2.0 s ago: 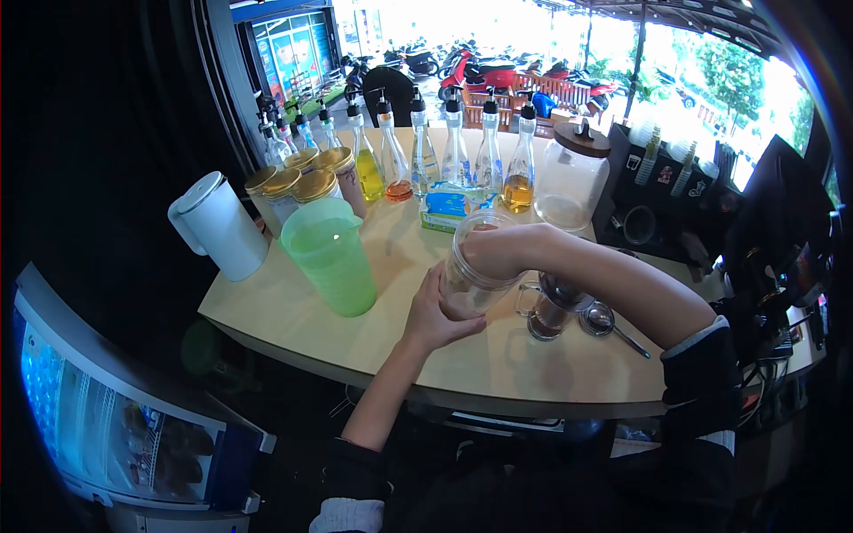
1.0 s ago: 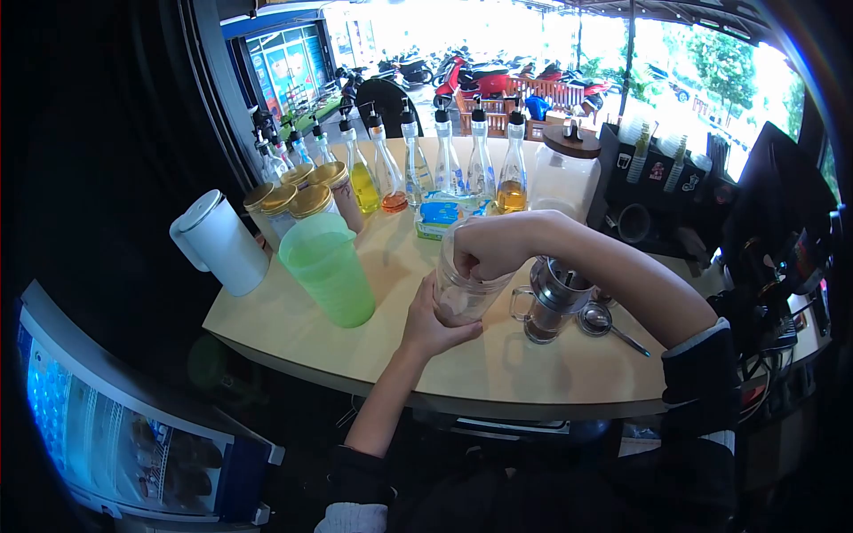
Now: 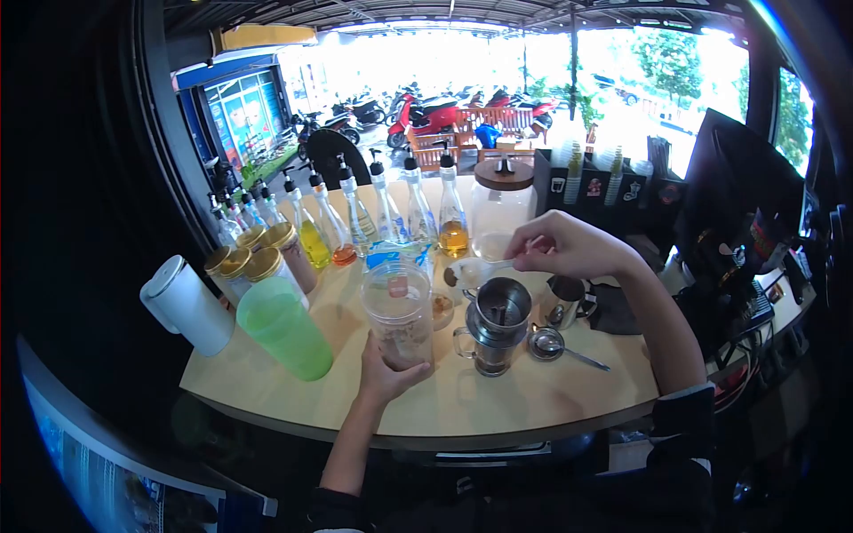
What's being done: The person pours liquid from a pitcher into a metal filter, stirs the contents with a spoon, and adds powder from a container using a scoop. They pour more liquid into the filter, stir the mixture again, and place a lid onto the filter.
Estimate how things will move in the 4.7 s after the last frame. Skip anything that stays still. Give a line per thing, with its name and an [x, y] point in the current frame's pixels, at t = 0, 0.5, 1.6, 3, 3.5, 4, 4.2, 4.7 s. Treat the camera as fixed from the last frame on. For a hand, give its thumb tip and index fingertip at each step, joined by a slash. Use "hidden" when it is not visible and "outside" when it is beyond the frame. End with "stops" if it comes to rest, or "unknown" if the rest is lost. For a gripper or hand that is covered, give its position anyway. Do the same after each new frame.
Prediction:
white plastic scoop: [476, 269] [538, 282] [522, 283] hidden hidden hidden hidden hidden
left hand: [429, 362]/[395, 321] [428, 360]/[398, 321] [427, 362]/[395, 321] [427, 366]/[389, 323] [418, 356]/[371, 312] [469, 343]/[443, 293] [491, 346]/[449, 278] [522, 336]/[459, 267]
right hand: [517, 266]/[511, 260] [569, 288]/[566, 282] [554, 294]/[549, 288] [417, 292]/[410, 286] [540, 254]/[537, 236] [588, 290]/[584, 285] [589, 293]/[584, 298] [586, 301]/[585, 311]

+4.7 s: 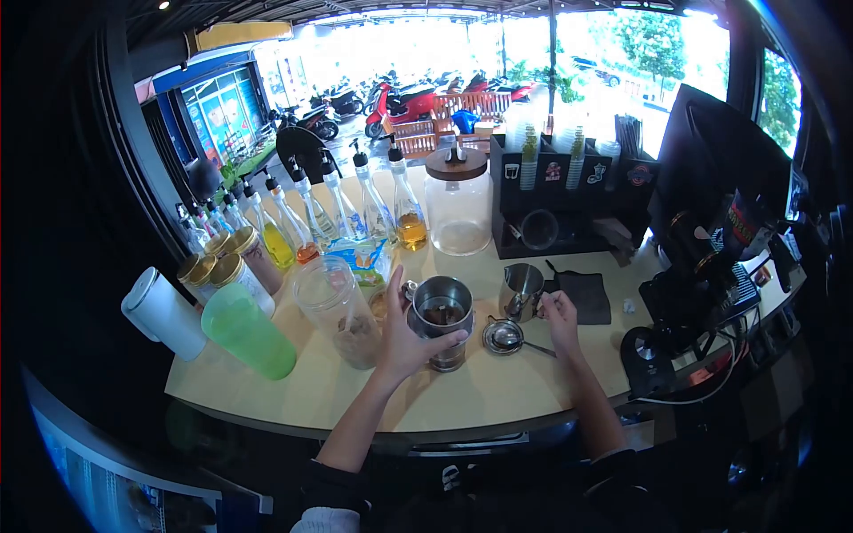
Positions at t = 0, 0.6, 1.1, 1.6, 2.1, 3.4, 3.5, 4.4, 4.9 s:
stainless steel pitcher: [522, 292] [543, 281] [476, 278] [434, 267] [432, 267] [441, 266] [441, 265] [441, 261] [450, 277]
right hand: [544, 291]/[544, 302] [554, 287]/[554, 296] [523, 239]/[536, 241] [472, 242]/[491, 237] [458, 252]/[478, 244] [465, 247]/[482, 236] [464, 246]/[479, 236] [449, 244]/[469, 230] [460, 261]/[470, 244]

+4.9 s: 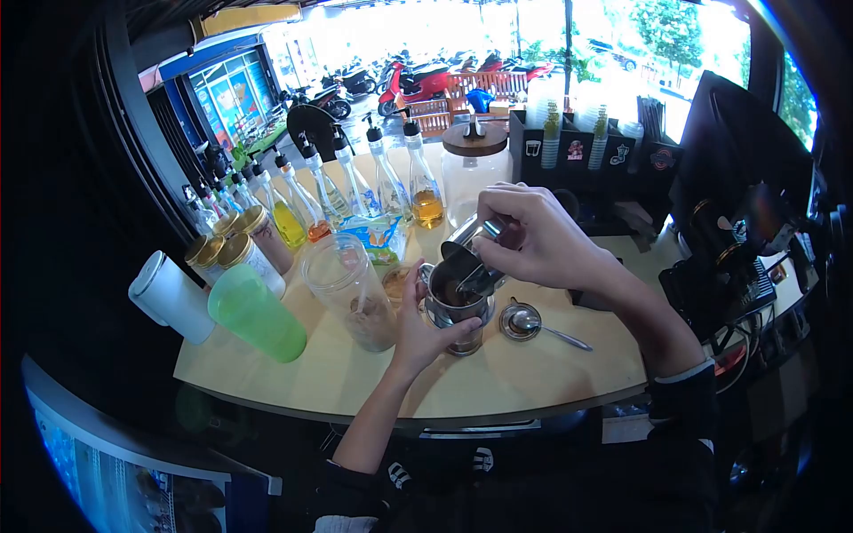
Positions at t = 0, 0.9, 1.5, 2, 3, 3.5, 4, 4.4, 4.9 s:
stainless steel pitcher: [478, 257] [534, 253] [552, 266] [537, 258] stops
metal spoon: [550, 330] [550, 330] [550, 330] [553, 324] [515, 303] [480, 284] [481, 289] [494, 277] [508, 280]
metal drip coffee filter: [458, 293] [458, 293] [458, 293] [458, 293] [458, 288] [458, 286] [466, 273] stops
left hand: [477, 320]/[420, 257] [476, 318]/[419, 257] [476, 322]/[420, 260] [476, 320]/[418, 258] [476, 315]/[436, 255] [475, 312]/[444, 257] [470, 307]/[456, 235] [469, 307]/[463, 234] [463, 313]/[468, 238]
right hand: [483, 240]/[495, 222] [549, 228]/[555, 237] [567, 260]/[573, 252] [574, 338]/[574, 333] [478, 286]/[474, 274] [492, 306]/[488, 289] [506, 320]/[496, 296] [513, 313]/[503, 290] [523, 289]/[508, 275]

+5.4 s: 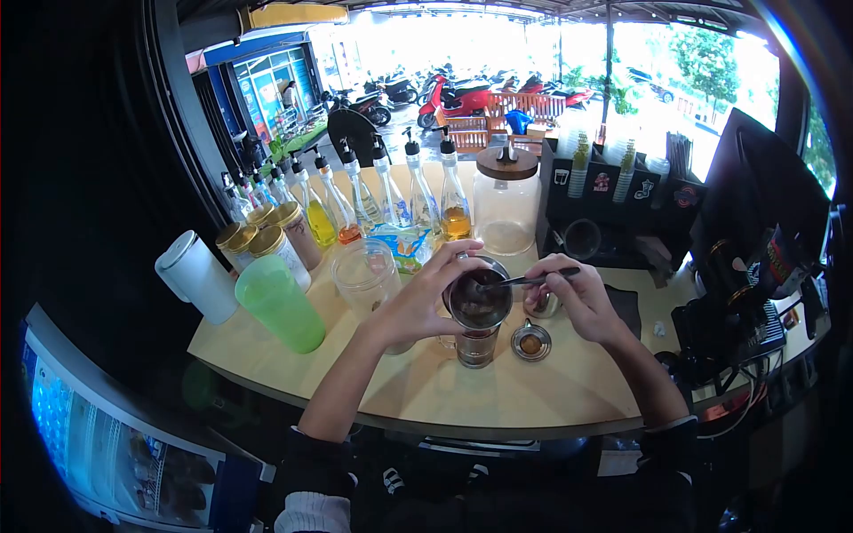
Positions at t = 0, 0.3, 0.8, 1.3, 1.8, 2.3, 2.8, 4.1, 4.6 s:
metal spoon: [524, 280] [520, 279] [517, 267] [511, 263] [505, 258] [503, 269] [505, 270] [517, 262] [514, 257]
left hand: [469, 327]/[489, 265] [472, 328]/[492, 265] [475, 329]/[495, 264] [473, 322]/[492, 258] [465, 321]/[489, 260] [468, 327]/[485, 258] [500, 314]/[463, 247] [481, 326]/[479, 251] [476, 329]/[489, 255]
right hand: [546, 275]/[525, 277] [542, 266]/[522, 273] [533, 250]/[518, 261] [519, 245]/[509, 256] [510, 234]/[504, 248] [511, 245]/[502, 262] [516, 249]/[503, 262] [530, 244]/[515, 254] [526, 231]/[514, 244]

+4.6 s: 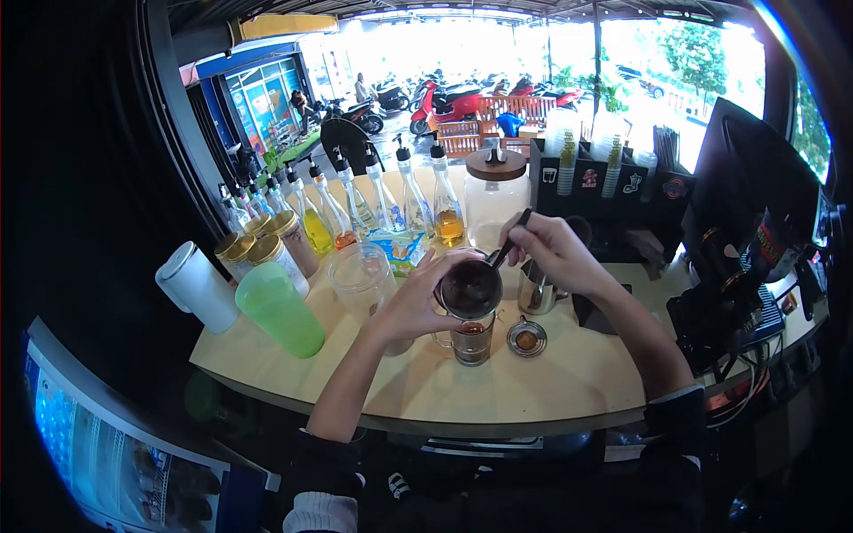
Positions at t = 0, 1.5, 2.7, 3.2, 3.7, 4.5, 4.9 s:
metal spoon: [503, 253] [496, 258] [480, 267] [486, 262] [486, 265] [490, 260] [478, 273]
right hand: [513, 227]/[502, 240] [494, 245]/[489, 252] [486, 247]/[484, 256] [493, 240]/[488, 249] [489, 250]/[486, 256] [494, 243]/[489, 252] [484, 254]/[485, 264]

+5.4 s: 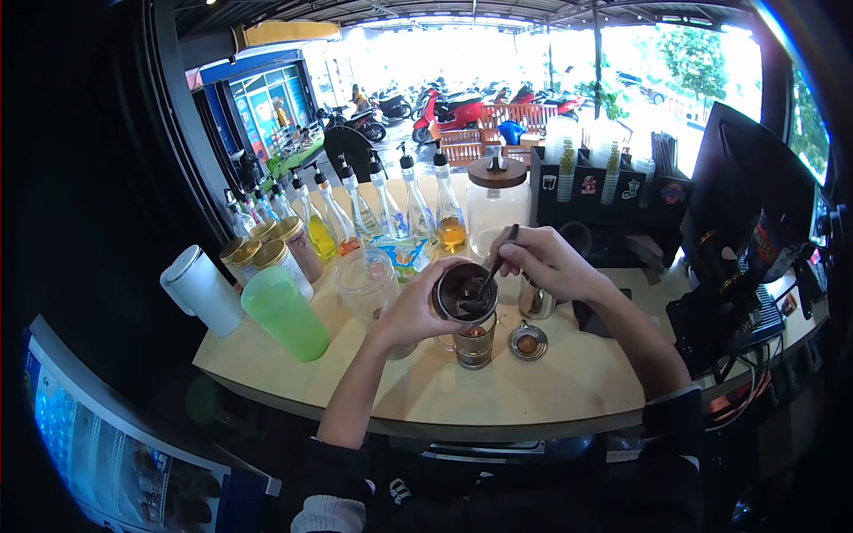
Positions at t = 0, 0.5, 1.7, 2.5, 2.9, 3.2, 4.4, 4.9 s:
stainless steel pitcher: [537, 297] [537, 297] [537, 297] [549, 279] [519, 246] [469, 243] [429, 241] [446, 241]
metal spoon: [493, 269] [510, 261] [469, 275] [439, 280] [436, 272] [427, 274] [440, 272] [430, 268]
left hand: [470, 326]/[469, 259] [480, 327]/[459, 269] [470, 283]/[472, 275] [442, 274]/[443, 266] [439, 264]/[439, 254] [432, 268]/[432, 258] [443, 268]/[443, 257] [433, 265]/[433, 252]
right hand: [501, 247]/[493, 254] [534, 237]/[524, 243] [535, 264]/[533, 250] [569, 269]/[570, 278] [568, 242]/[574, 244] [533, 242]/[547, 237] [479, 254]/[492, 239] [493, 251]/[503, 239]

